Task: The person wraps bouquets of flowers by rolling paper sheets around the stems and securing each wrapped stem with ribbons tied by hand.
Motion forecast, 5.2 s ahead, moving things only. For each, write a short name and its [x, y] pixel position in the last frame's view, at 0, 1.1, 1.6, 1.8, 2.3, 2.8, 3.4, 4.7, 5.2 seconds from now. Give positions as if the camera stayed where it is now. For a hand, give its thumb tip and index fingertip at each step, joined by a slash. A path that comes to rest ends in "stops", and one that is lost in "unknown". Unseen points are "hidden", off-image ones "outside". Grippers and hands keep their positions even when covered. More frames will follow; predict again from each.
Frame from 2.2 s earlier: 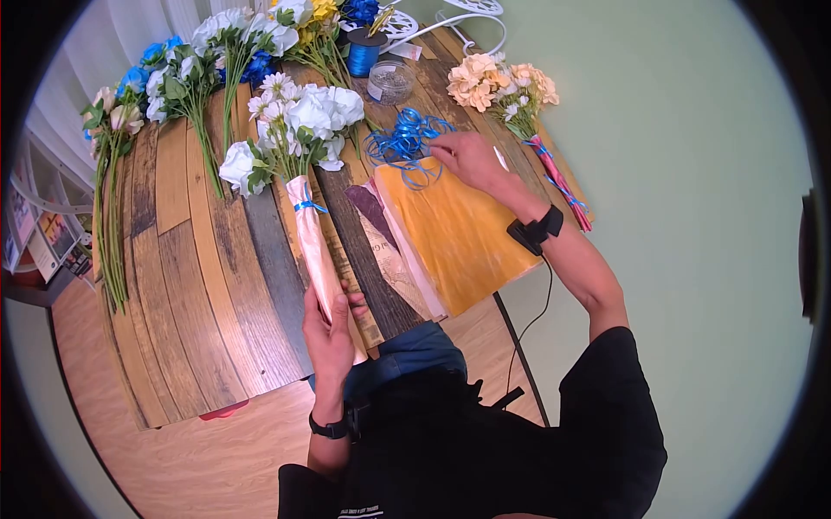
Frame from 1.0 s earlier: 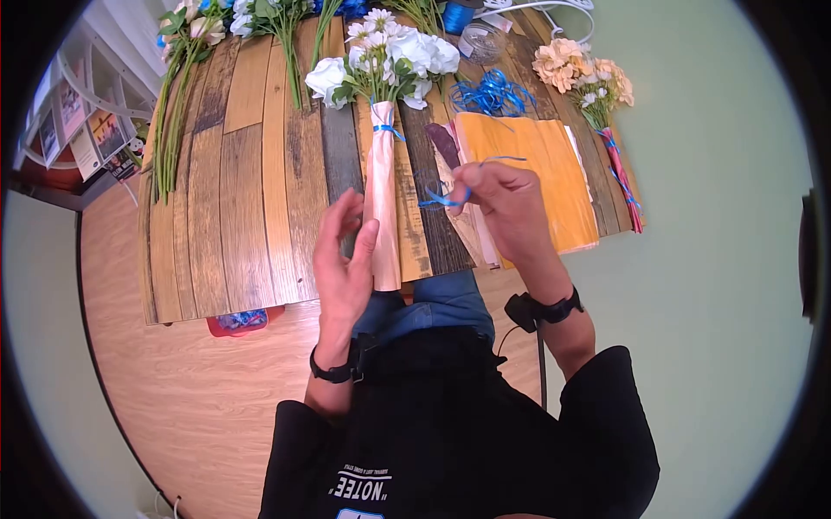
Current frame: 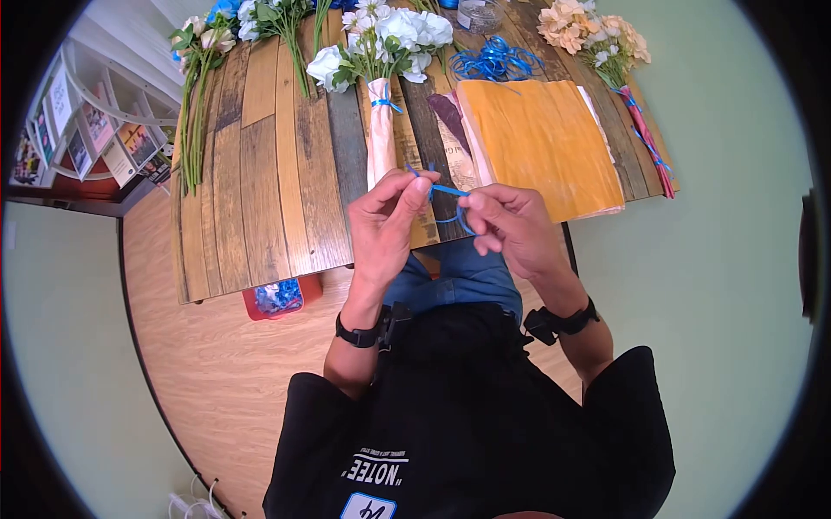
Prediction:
white flower bouquet wrapped in pink paper: [382, 119] [382, 119] [382, 116] [382, 116] [374, 113] [368, 116] [353, 107] [348, 126] [342, 121]
strand of blue ribbon: [453, 193] [500, 210] [664, 175] [687, 182] [528, 215] [508, 218] hidden [368, 211] [378, 210]
left hand: [427, 184]/[435, 177] [391, 195]/[353, 181] [400, 183]/[362, 176] [396, 184]/[363, 178] [383, 200]/[360, 197] [379, 211]/[363, 210] [357, 204]/[353, 207] [324, 201]/[329, 200] [354, 204]/[352, 188]
right hand: [477, 197]/[462, 207] [524, 172]/[511, 176] [722, 139]/[705, 126] [738, 133]/[720, 121] [444, 192]/[436, 199] [429, 186]/[430, 194] [379, 198]/[381, 205] [373, 213]/[370, 216] [357, 212]/[349, 192]

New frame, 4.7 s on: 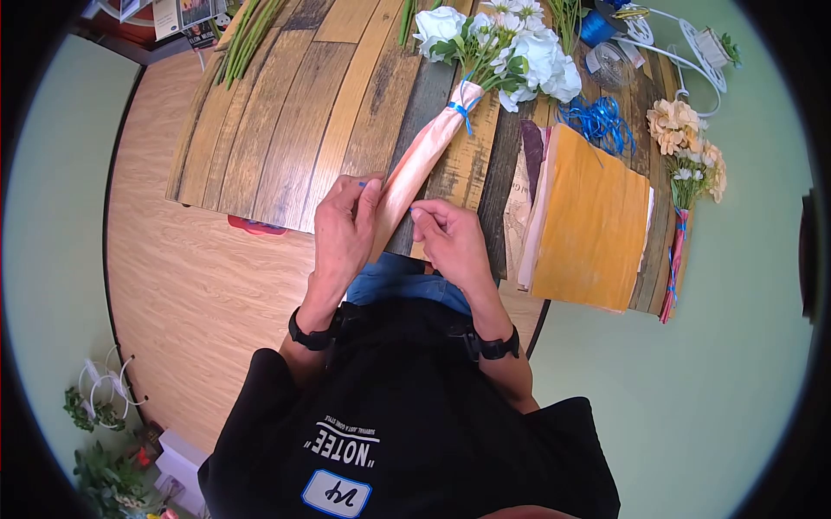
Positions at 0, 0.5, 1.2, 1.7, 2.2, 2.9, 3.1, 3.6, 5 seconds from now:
strand of blue ribbon: [413, 210] [428, 222] [393, 205] [396, 207] [396, 216] [402, 221] [404, 222] [405, 228] [405, 240]
left hand: [376, 183]/[379, 179] [409, 207]/[415, 189] [390, 237]/[357, 185] [395, 209]/[383, 197] [400, 217]/[404, 226] [412, 213]/[414, 214] [413, 210]/[417, 216] [417, 208]/[407, 230] [415, 218]/[421, 228]
right hand: [416, 213]/[410, 211] [403, 209]/[405, 184] [400, 221]/[397, 209] [415, 220]/[408, 214] [419, 233]/[405, 225] [423, 237]/[418, 229] [421, 238]/[416, 228] [425, 243]/[422, 229] [454, 256]/[456, 249]

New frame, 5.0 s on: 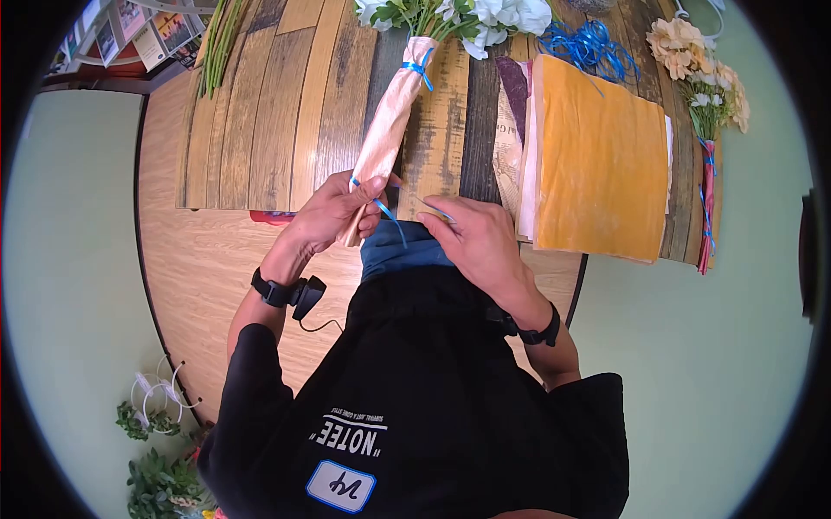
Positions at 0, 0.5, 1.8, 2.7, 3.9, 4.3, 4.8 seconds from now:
white flower bouquet wrapped in pink paper: [406, 83] [408, 85] [407, 97] [409, 97] [416, 104] [431, 105] [434, 108]
strand of blue ribbon: [377, 201] [380, 206] [380, 213] [388, 213] [408, 209] [384, 214] [383, 239]
left hand: [383, 177]/[399, 188] [383, 179]/[393, 193] [389, 193]/[390, 207] [387, 188]/[400, 200] [400, 204]/[394, 214] [405, 214]/[402, 205] [400, 209]/[404, 200]
right hand: [430, 211]/[433, 203] [400, 205]/[411, 197] [406, 219]/[401, 214] [400, 227]/[403, 233] [423, 209]/[421, 222] [386, 224]/[388, 237] [369, 221]/[373, 233]

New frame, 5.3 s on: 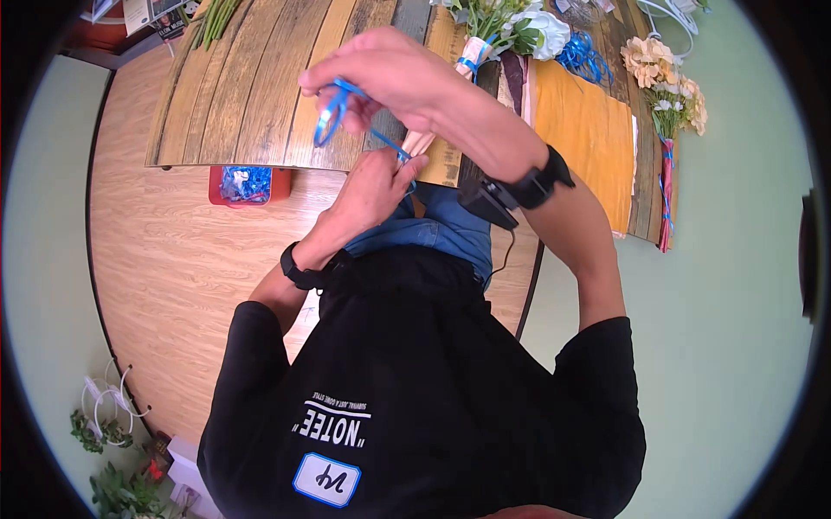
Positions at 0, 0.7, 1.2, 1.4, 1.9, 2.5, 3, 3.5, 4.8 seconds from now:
white flower bouquet wrapped in pink paper: [465, 70] [456, 81] [432, 60] [422, 54] [423, 45] [422, 48] [422, 53] [419, 46] [440, 73]
strand of blue ribbon: [370, 127] [404, 140] [374, 136] [362, 132] [353, 121] [355, 131] [351, 137] [340, 123] [369, 139]
left hand: [427, 157]/[387, 186] [428, 162]/[411, 181] [404, 147]/[395, 175] [395, 144]/[389, 175] [394, 135]/[391, 170] [389, 134]/[385, 171] [378, 137]/[362, 169] [369, 123]/[356, 149] [371, 150]/[363, 146]
right hand: [303, 79]/[312, 99] [406, 8]/[397, 31] [433, 133]/[424, 115] [422, 126]/[416, 104] [362, 120]/[347, 78] [347, 139]/[331, 119] [365, 138]/[357, 134] [365, 153]/[364, 155] [376, 135]/[370, 147]

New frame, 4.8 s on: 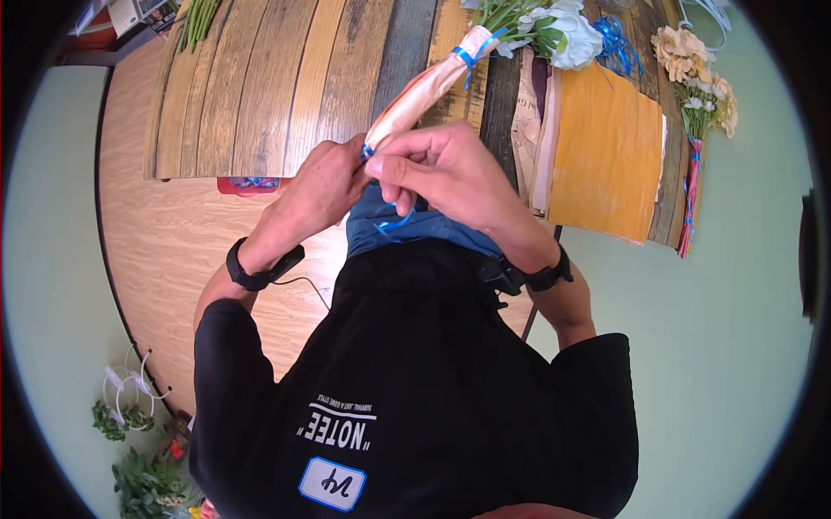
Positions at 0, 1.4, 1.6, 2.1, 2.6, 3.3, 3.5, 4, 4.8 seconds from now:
white flower bouquet wrapped in pink paper: [449, 70] [444, 68] [441, 69] [407, 32] [387, 24] [422, 35] [436, 47] [454, 59] [482, 71]
strand of blue ribbon: [369, 156] [344, 128] [346, 129] [318, 135] [303, 129] [348, 123] [367, 130] [380, 140] [374, 132]
left hand: [373, 162]/[366, 156] [384, 158]/[363, 105] [383, 164]/[370, 119] [350, 136]/[354, 143] [321, 117]/[342, 113] [373, 130]/[372, 117] [381, 139]/[371, 129] [372, 151]/[380, 118] [403, 159]/[389, 149]
right hand: [373, 165]/[368, 174] [279, 77]/[287, 92] [267, 49]/[275, 74] [388, 123]/[381, 102] [350, 126]/[333, 142] [396, 146]/[390, 163] [414, 148]/[406, 163] [402, 157]/[395, 173] [293, 36]/[296, 50]

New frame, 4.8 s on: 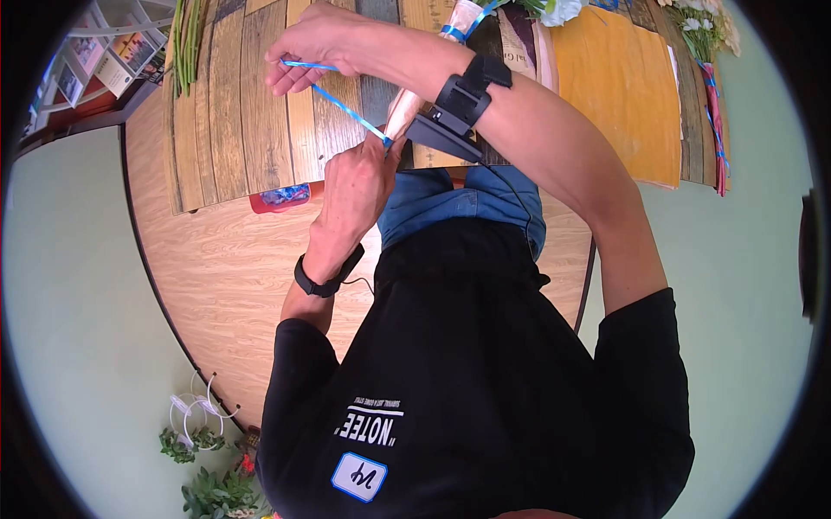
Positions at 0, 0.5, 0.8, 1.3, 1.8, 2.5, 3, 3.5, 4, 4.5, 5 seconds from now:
white flower bouquet wrapped in pink paper: [452, 36] [450, 19] [433, 36] [457, 38] [461, 41] [385, 21] [395, 28] [428, 41] [444, 19] [423, 34] [418, 26]
strand of blue ribbon: [364, 123] [378, 140] [366, 132] [369, 144] [370, 148] [320, 129] [341, 129] [358, 134] [372, 140] [361, 138] [333, 142]
left hand: [398, 142]/[383, 136] [400, 146]/[383, 144] [389, 141]/[378, 138] [396, 154]/[376, 170] [393, 154]/[374, 173] [348, 122]/[348, 125] [366, 135]/[365, 125] [377, 142]/[367, 139] [400, 144]/[386, 166] [389, 139]/[398, 154] [349, 125]/[371, 154]
right hand: [263, 58]/[272, 69] [360, 58]/[369, 89] [440, 117]/[422, 102] [355, 141]/[311, 117] [362, 137]/[350, 126] [354, 139]/[359, 150] [386, 140]/[386, 151] [362, 141]/[369, 158] [290, 30]/[295, 45] [433, 117]/[419, 102] [355, 138]/[343, 141]

